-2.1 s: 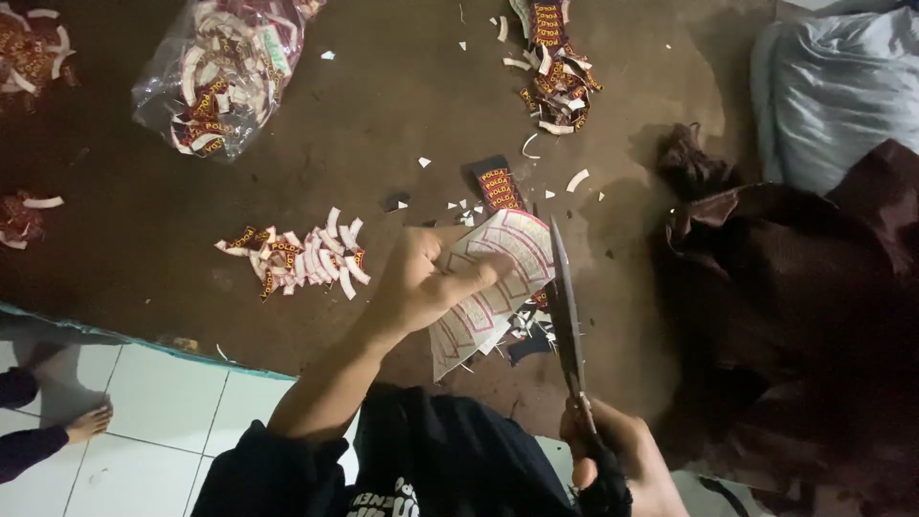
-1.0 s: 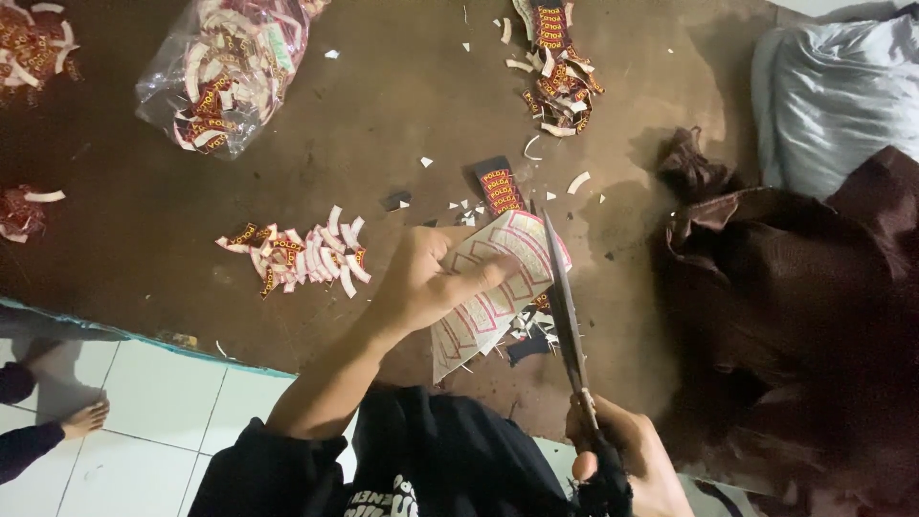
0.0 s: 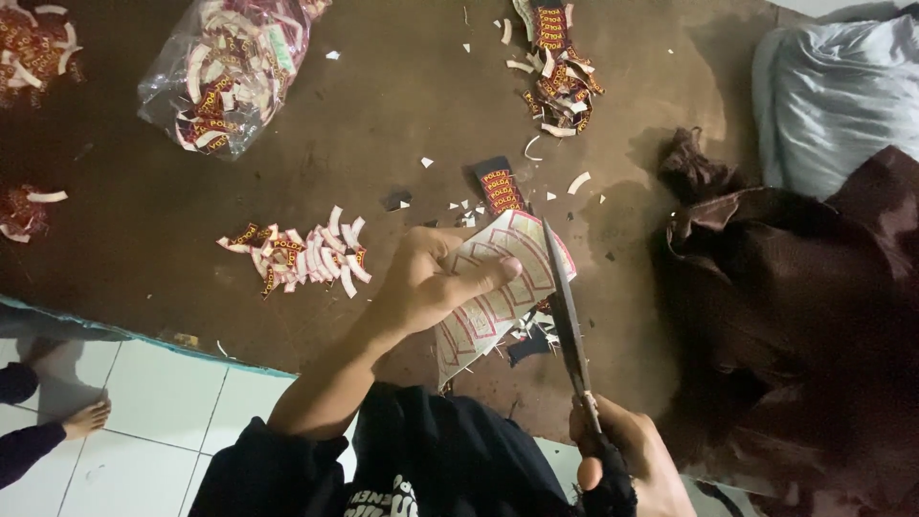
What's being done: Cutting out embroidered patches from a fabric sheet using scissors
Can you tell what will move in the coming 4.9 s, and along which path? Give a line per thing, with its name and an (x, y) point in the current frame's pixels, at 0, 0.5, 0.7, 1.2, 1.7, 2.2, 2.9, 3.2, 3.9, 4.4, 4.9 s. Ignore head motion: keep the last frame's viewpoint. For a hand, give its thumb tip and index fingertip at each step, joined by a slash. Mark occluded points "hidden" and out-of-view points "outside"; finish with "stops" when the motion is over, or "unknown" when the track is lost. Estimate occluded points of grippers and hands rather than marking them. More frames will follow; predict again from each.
white-backed fabric sheet of red-outlined patches: (497, 289) (496, 288) (496, 288) (499, 290) (495, 297) (493, 309) (488, 313) (490, 314) (487, 326) stops
left hand: (513, 271)/(447, 295) (503, 276)/(500, 283) (514, 271)/(448, 297) (513, 272)/(439, 294) (505, 277)/(442, 294) (510, 295)/(516, 286) (515, 294)/(499, 305) (507, 286)/(512, 287) (517, 306)/(509, 309) (520, 306)/(526, 302) (511, 294)/(501, 308)
right hand: (588, 463)/(597, 456) (584, 457)/(595, 452) (580, 455)/(588, 456) (578, 450)/(598, 456) (573, 446)/(602, 453) (584, 456)/(606, 454) (571, 445)/(604, 454) (589, 463)/(612, 457) (576, 456)/(601, 453) stops

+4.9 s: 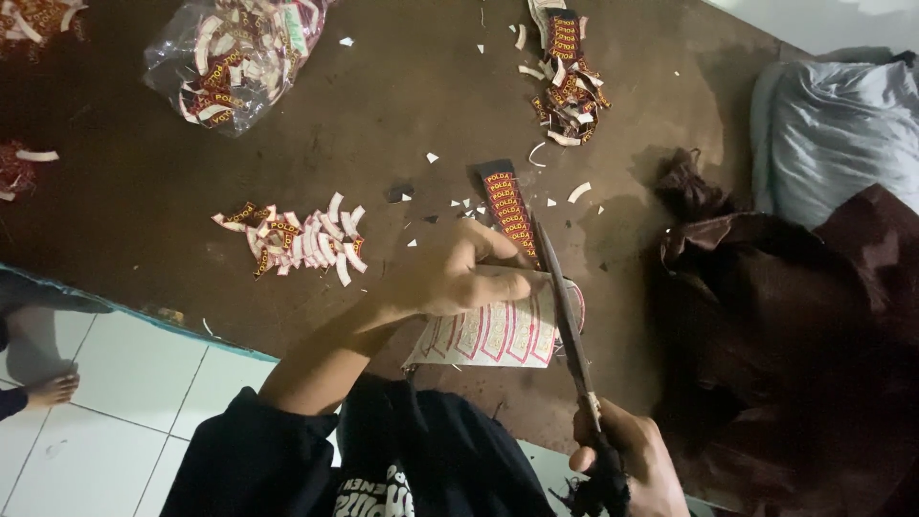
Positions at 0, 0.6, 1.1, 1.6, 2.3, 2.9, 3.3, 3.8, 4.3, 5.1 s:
large scissors with black wrapped handles: (582, 373) (580, 371) (581, 370) (579, 372) (585, 366) (585, 367) (638, 319) (673, 302) (589, 370) (582, 373)
white-backed fabric sheet of red-outlined patches: (495, 322) (496, 323) (494, 324) (496, 325) (497, 320) (498, 327) (506, 329) (523, 337) (519, 273) (516, 281)
left hand: (524, 289)/(512, 302) (532, 298)/(536, 300) (533, 303)/(536, 303) (534, 298)/(541, 296) (537, 300)/(534, 312) (533, 305)/(544, 307) (553, 300)/(566, 299) (551, 325)/(553, 320) (524, 258)/(499, 273) (523, 271)/(491, 289)
right hand: (573, 452)/(592, 453) (580, 454)/(591, 451) (587, 462)/(596, 449) (586, 461)/(588, 452) (573, 441)/(590, 447) (584, 454)/(590, 449) (602, 396)/(576, 381) (598, 352)/(598, 356) (601, 464)/(580, 457) (586, 464)/(586, 460)

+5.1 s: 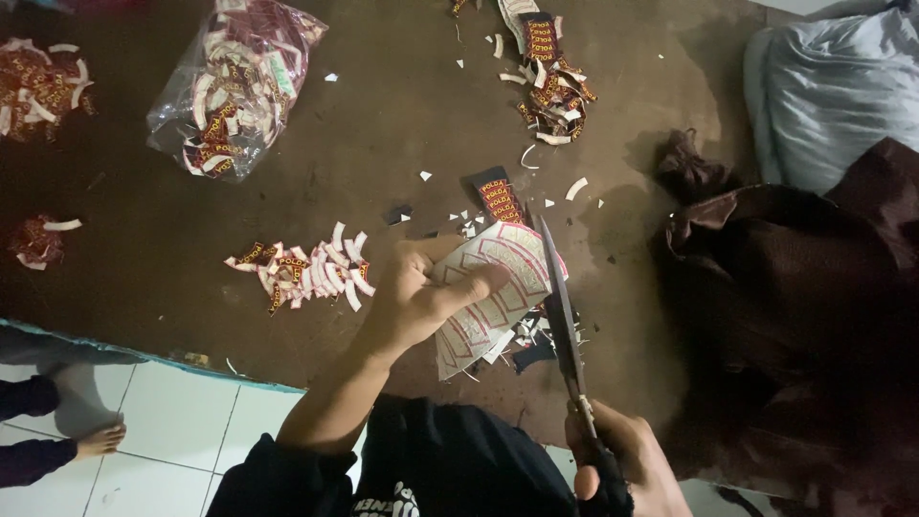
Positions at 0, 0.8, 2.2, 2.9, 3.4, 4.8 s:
large scissors with black wrapped handles: (573, 376) (574, 377) (582, 381) (574, 383) (573, 376) (592, 372)
white-backed fabric sheet of red-outlined patches: (491, 294) (491, 299) (486, 331) (484, 342) (481, 337) (476, 341)
left hand: (497, 284)/(468, 305) (494, 283)/(488, 293) (508, 320)/(472, 328) (513, 325)/(483, 334) (514, 317)/(482, 328) (507, 317)/(528, 313)
right hand: (579, 470)/(590, 463) (571, 460)/(598, 461) (576, 455)/(609, 463) (587, 480)/(606, 461) (581, 463)/(606, 458) (582, 439)/(606, 448)

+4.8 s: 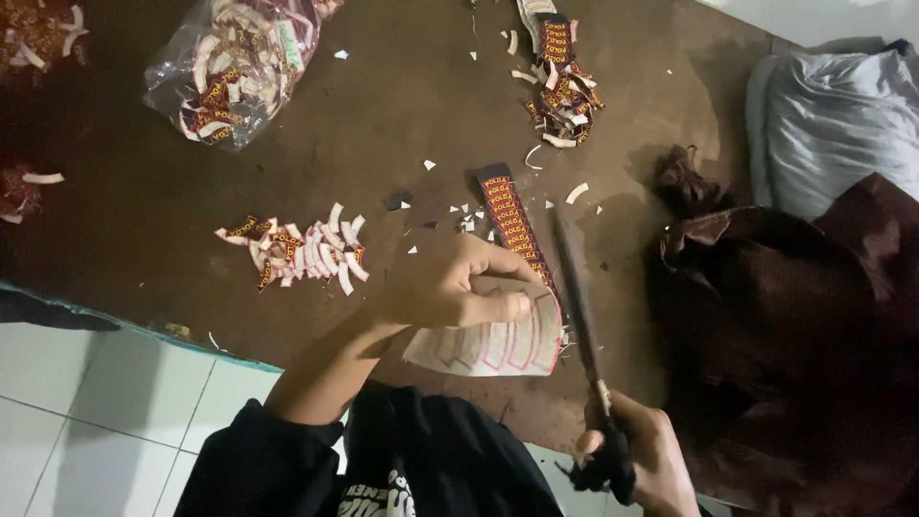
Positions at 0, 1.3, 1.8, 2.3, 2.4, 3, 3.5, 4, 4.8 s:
white-backed fabric sheet of red-outlined patches: (490, 330) (505, 281) (505, 282) (502, 283) (500, 285) (508, 286) (502, 293) (505, 307) (509, 303)
left hand: (524, 309)/(543, 306) (513, 270)/(488, 285) (520, 264)/(481, 285) (517, 266)/(502, 279) (516, 269)/(497, 279) (530, 266)/(452, 284) (513, 282)/(484, 286) (524, 296)/(545, 279) (548, 280)/(528, 289)
right hand: (581, 435)/(600, 447) (585, 448)/(596, 448) (577, 443)/(587, 444) (575, 438)/(597, 445) (574, 439)/(596, 445) (579, 437)/(595, 444) (577, 444)/(601, 448) (588, 453)/(606, 449) (581, 442)/(607, 456)

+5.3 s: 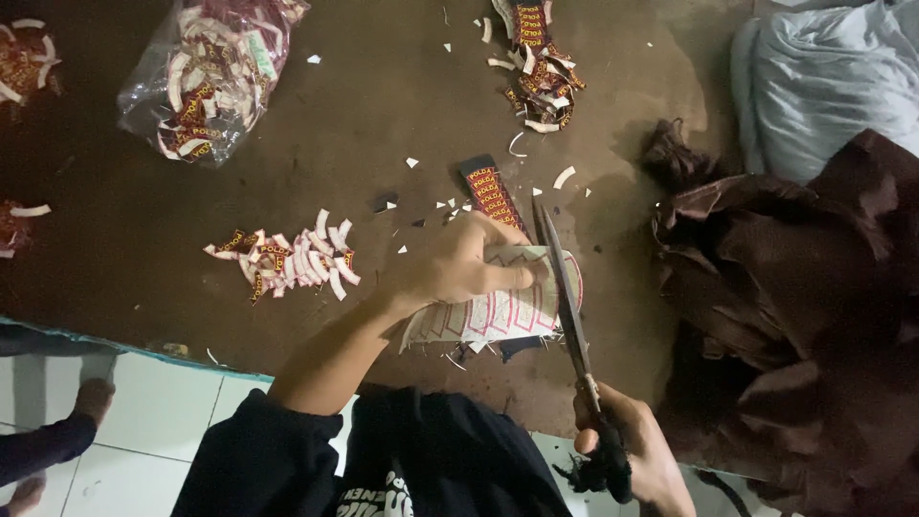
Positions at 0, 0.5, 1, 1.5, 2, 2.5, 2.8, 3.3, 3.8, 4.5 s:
large scissors with black wrapped handles: (580, 356) (579, 356) (578, 354) (595, 343) (646, 269) (570, 357) (568, 355) (569, 356) (570, 353) (577, 357)
white-backed fabric sheet of red-outlined patches: (491, 302) (489, 305) (485, 308) (484, 312) (497, 314) (486, 262) (488, 264) (492, 265) (493, 266) (488, 271)
left hand: (537, 283)/(538, 283) (531, 289)/(514, 297) (536, 295)/(532, 301) (540, 298)/(531, 306) (536, 306)/(550, 291) (508, 245)/(499, 257) (506, 251)/(464, 270) (504, 253)/(461, 272) (504, 250)/(432, 254) (500, 253)/(481, 262)
right hand: (574, 430)/(595, 434) (576, 430)/(596, 435) (570, 430)/(591, 431) (577, 400)/(587, 418) (579, 319)/(582, 333) (581, 446)/(584, 440) (573, 438)/(578, 440) (579, 446)/(585, 441) (571, 437)/(580, 438) (564, 430)/(591, 442)

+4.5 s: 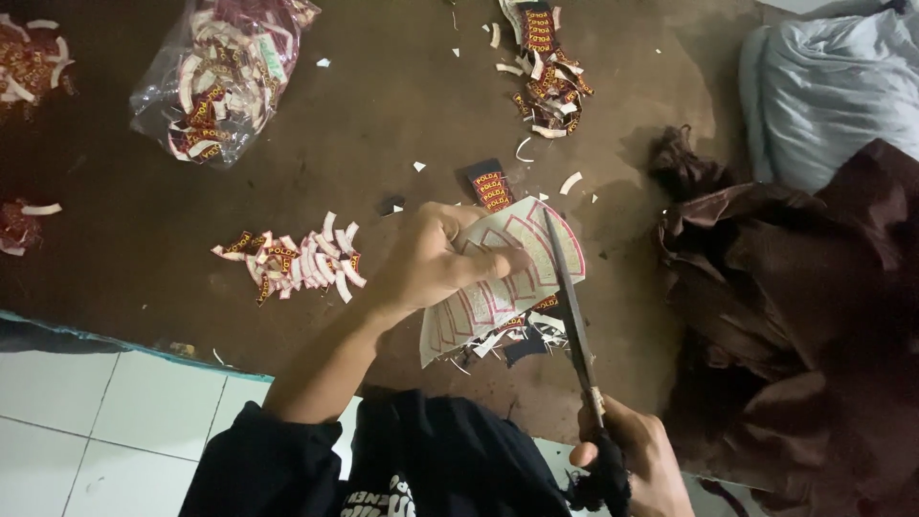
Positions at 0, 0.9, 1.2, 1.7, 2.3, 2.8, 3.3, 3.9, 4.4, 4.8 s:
large scissors with black wrapped handles: (584, 368) (586, 372) (587, 376) (585, 383) (580, 369) (583, 374) (577, 366) (579, 368) (637, 314) (674, 295)
white-backed fabric sheet of red-outlined patches: (498, 281) (503, 304) (497, 310) (494, 314) (494, 314) (484, 312) (489, 324) (480, 325) (503, 327) (535, 314)
left hand: (511, 263)/(491, 272) (535, 297)/(539, 285) (533, 303)/(493, 302) (533, 295)/(478, 296) (530, 301)/(496, 306) (529, 291)/(526, 296) (536, 312)/(543, 305) (534, 314)/(528, 318) (563, 313)/(567, 304) (509, 333)/(526, 305)
right hand: (571, 442)/(598, 453) (577, 451)/(597, 457) (571, 453)/(593, 458) (585, 467)/(608, 466) (580, 454)/(596, 454) (577, 448)/(604, 453) (574, 448)/(596, 446) (570, 448)/(602, 449) (599, 380)/(576, 373) (607, 340)/(613, 348)

